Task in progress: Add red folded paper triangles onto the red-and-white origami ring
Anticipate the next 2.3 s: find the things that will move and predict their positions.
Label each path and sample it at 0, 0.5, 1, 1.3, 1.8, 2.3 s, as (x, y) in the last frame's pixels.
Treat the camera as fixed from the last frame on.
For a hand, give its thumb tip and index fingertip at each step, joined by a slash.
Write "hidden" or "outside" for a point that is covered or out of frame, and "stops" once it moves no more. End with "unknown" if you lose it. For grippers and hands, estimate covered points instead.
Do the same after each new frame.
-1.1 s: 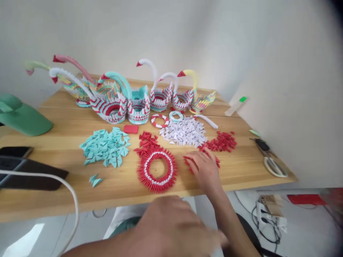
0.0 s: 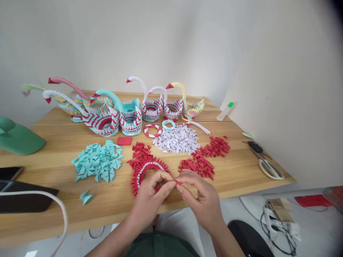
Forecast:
red folded paper triangle: (178, 183) (173, 191) (173, 202) (170, 206) hidden hidden
left hand: (174, 181)/(172, 186) (173, 183)/(176, 195) (177, 204)/(173, 201) (170, 208)/(168, 217) (151, 189)/(156, 188) (143, 187)/(147, 187)
right hand: (179, 185)/(176, 183) (173, 192)/(171, 185) (178, 200)/(176, 202) (176, 205)/(173, 210) (203, 176)/(199, 171) (187, 170)/(184, 167)

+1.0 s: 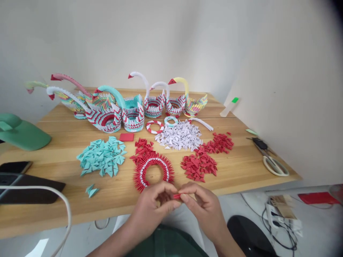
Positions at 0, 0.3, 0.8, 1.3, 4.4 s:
pile of red paper triangles: (199, 165) (199, 165) (199, 165) (205, 160) (203, 164)
left hand: (180, 198)/(176, 196) (174, 202)/(172, 211) (154, 184)/(159, 183) (147, 182)/(150, 182) (95, 190)/(94, 185)
right hand: (182, 194)/(179, 197) (179, 200)/(177, 204) (206, 172)/(203, 167) (189, 166)/(187, 163) (176, 200)/(174, 195)

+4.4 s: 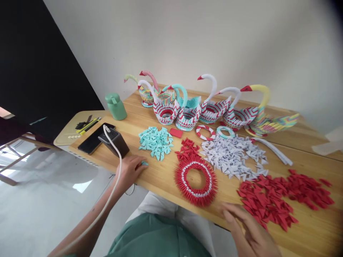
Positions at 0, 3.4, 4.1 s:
right hand: (225, 219)/(221, 212) (212, 178)/(224, 166) (222, 174)/(224, 160)

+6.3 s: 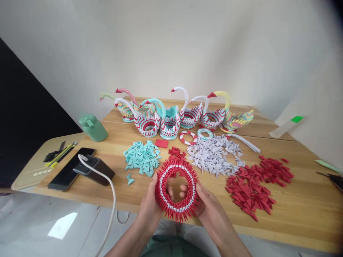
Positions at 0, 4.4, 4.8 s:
red-and-white origami ring: (177, 189) (143, 201) (150, 193)
left hand: (156, 173)/(170, 182) (154, 185)/(157, 181) (160, 182)/(163, 179)
right hand: (195, 183)/(187, 181) (168, 163)/(167, 165) (170, 165)/(167, 164)

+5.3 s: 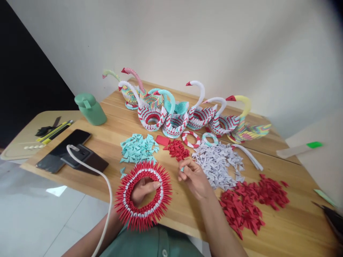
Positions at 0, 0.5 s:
right hand: (185, 167)/(182, 167) (177, 172)/(179, 171)

